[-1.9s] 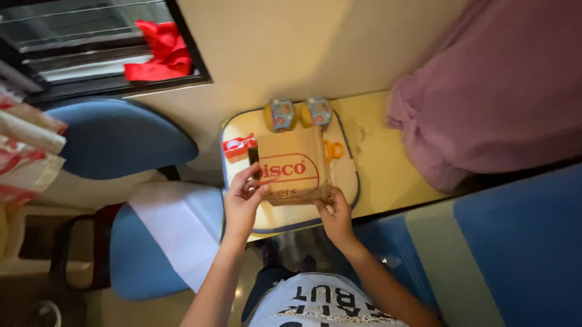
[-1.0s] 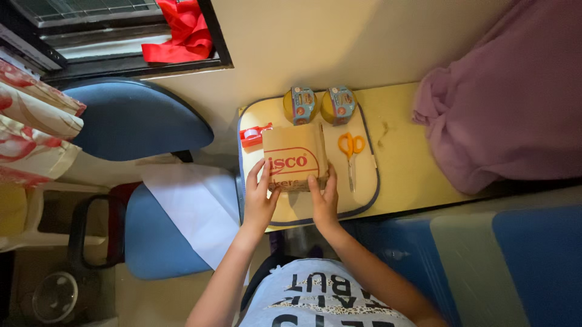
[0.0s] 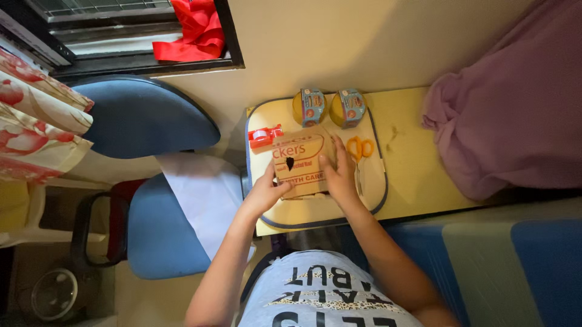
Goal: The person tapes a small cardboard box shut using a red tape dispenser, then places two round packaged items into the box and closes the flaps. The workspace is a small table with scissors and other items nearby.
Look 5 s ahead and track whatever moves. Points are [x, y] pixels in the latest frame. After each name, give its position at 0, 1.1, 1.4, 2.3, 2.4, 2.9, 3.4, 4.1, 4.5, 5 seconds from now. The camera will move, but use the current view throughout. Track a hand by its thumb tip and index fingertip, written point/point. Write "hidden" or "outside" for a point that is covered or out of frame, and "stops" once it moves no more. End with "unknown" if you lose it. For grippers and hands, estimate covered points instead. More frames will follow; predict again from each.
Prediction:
red tape dispenser: [265, 137] [265, 137] [265, 137] [265, 137] [265, 137] [265, 137] [265, 137] [224, 149] [200, 201] [192, 228]
left hand: [291, 184]/[276, 149] [317, 194]/[284, 158] [318, 193]/[271, 159] [314, 191]/[285, 166] [313, 190]/[283, 165] [295, 190]/[272, 160] [247, 161]/[235, 136] [219, 159]/[214, 141] [196, 214]/[189, 195] [188, 241]/[181, 222]
right hand: [322, 156]/[334, 133] [341, 149]/[342, 145] [336, 151]/[338, 144] [327, 161]/[341, 138] [325, 162]/[344, 137] [328, 152]/[332, 135] [329, 144]/[334, 130] [275, 150]/[274, 131] [209, 210]/[214, 194] [203, 227]/[208, 218]

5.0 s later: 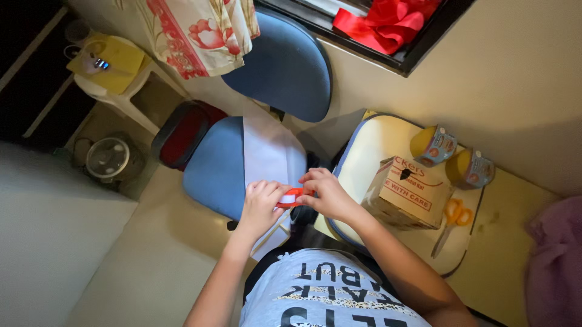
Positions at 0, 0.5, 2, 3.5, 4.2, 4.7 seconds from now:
red tape dispenser: [291, 198] [280, 181] [364, 141] [383, 145] stops
left hand: [282, 207]/[289, 188] [266, 188]/[273, 172] [359, 152]/[360, 134] [379, 187]/[367, 189] [377, 177]/[362, 181] [371, 183]/[362, 187]
right hand: [301, 203]/[307, 198] [342, 196]/[352, 202] [446, 219]/[462, 236] [449, 229]/[446, 234] [440, 210]/[446, 218] [433, 216]/[429, 220]

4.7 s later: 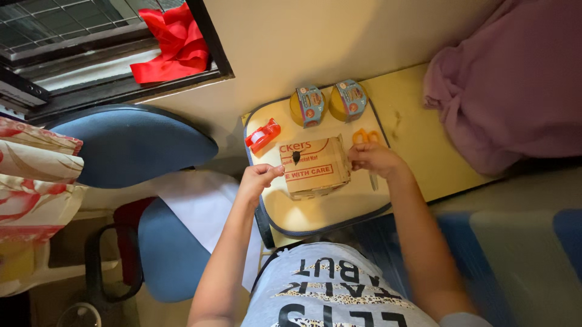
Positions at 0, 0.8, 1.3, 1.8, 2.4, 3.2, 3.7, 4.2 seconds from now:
left hand: [281, 169]/[279, 177] [285, 167]/[285, 171] [286, 168]/[284, 167] [272, 165]/[270, 158] [298, 176]/[296, 157] [297, 182]/[285, 166] [259, 155]/[238, 141] [254, 153]/[245, 137]
right hand: [350, 153]/[350, 158] [343, 152]/[337, 158] [343, 156]/[337, 154] [357, 148]/[353, 138] [328, 170]/[319, 154] [329, 176]/[341, 153] [356, 164]/[357, 146] [317, 145]/[319, 126]

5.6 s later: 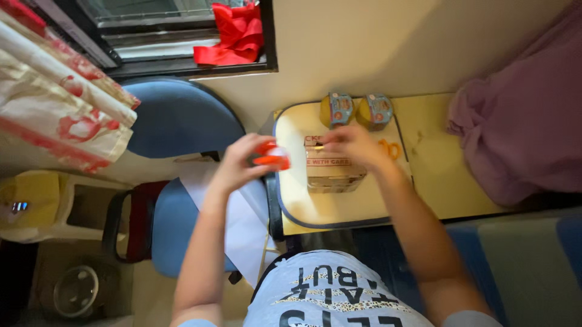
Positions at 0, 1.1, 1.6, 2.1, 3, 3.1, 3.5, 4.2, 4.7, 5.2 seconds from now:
small cardboard box: [334, 163] [334, 163] [334, 163] [333, 161] [325, 164] [323, 164] [340, 159] [340, 155] [340, 155] [355, 151]
red tape dispenser: [270, 156] [258, 170] [259, 168] [260, 169] [290, 162] [286, 161] [275, 164] [281, 170] [289, 173] [272, 176]
left hand: [272, 169]/[271, 143] [260, 176]/[261, 158] [260, 175]/[262, 158] [261, 176]/[263, 158] [285, 170]/[283, 147] [286, 171]/[285, 149] [280, 172]/[280, 153] [285, 179]/[283, 160] [295, 184]/[292, 164] [278, 187]/[274, 165]
right hand: [327, 149]/[325, 142] [360, 158]/[369, 161] [360, 154]/[361, 149] [307, 188]/[310, 148] [327, 192]/[349, 149] [330, 191]/[350, 153] [348, 182]/[380, 150] [318, 171]/[329, 147] [332, 180]/[350, 142] [385, 160]/[384, 151]

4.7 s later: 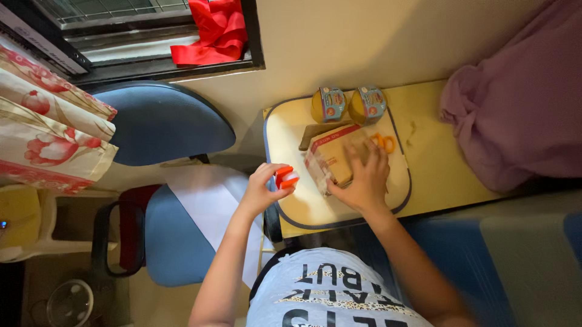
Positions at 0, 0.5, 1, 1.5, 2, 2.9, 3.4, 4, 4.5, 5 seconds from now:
small cardboard box: [337, 156] [352, 149] [342, 159] [341, 156] [330, 159] [330, 159] [335, 155] [336, 153] [328, 161] [328, 161]
red tape dispenser: [285, 178] [268, 182] [269, 190] [272, 191] [273, 186] [258, 194] [260, 190] [257, 185] [260, 185] [262, 186]
left hand: [292, 188]/[287, 168] [274, 193]/[269, 171] [274, 201]/[269, 182] [276, 203]/[272, 182] [275, 195]/[272, 175] [264, 201]/[259, 182] [268, 201]/[260, 181] [262, 194]/[258, 172] [264, 195]/[256, 174] [261, 197]/[254, 177]
right hand: [330, 182]/[347, 143] [383, 157]/[381, 148] [370, 162]/[372, 154] [324, 176]/[344, 157] [339, 172]/[356, 146] [350, 159]/[352, 151] [311, 174]/[339, 149] [365, 154]/[367, 144] [361, 154]/[365, 145] [320, 173]/[315, 159]

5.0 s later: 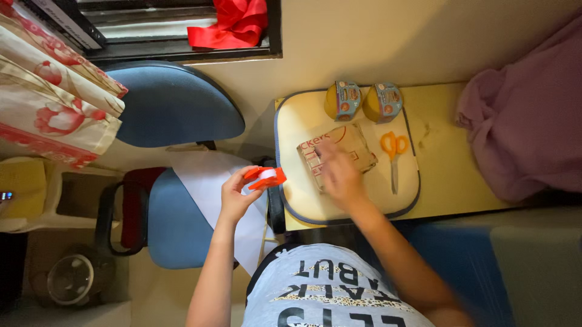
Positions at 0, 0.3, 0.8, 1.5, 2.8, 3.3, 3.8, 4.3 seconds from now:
red tape dispenser: [266, 177] [271, 179] [277, 182] [278, 123] [298, 119] stops
left hand: [264, 188]/[258, 168] [267, 192]/[259, 174] [268, 195]/[256, 180] [274, 137]/[263, 122] [308, 167]/[298, 181] [293, 179]/[296, 173] [310, 188]/[305, 162] [311, 177]/[305, 155]
right hand: [326, 167]/[321, 153] [309, 164]/[305, 147] [304, 167]/[303, 157] [327, 159]/[319, 146] [350, 152]/[351, 138] [390, 145]/[388, 133] [371, 173]/[366, 152] [375, 170]/[370, 158]

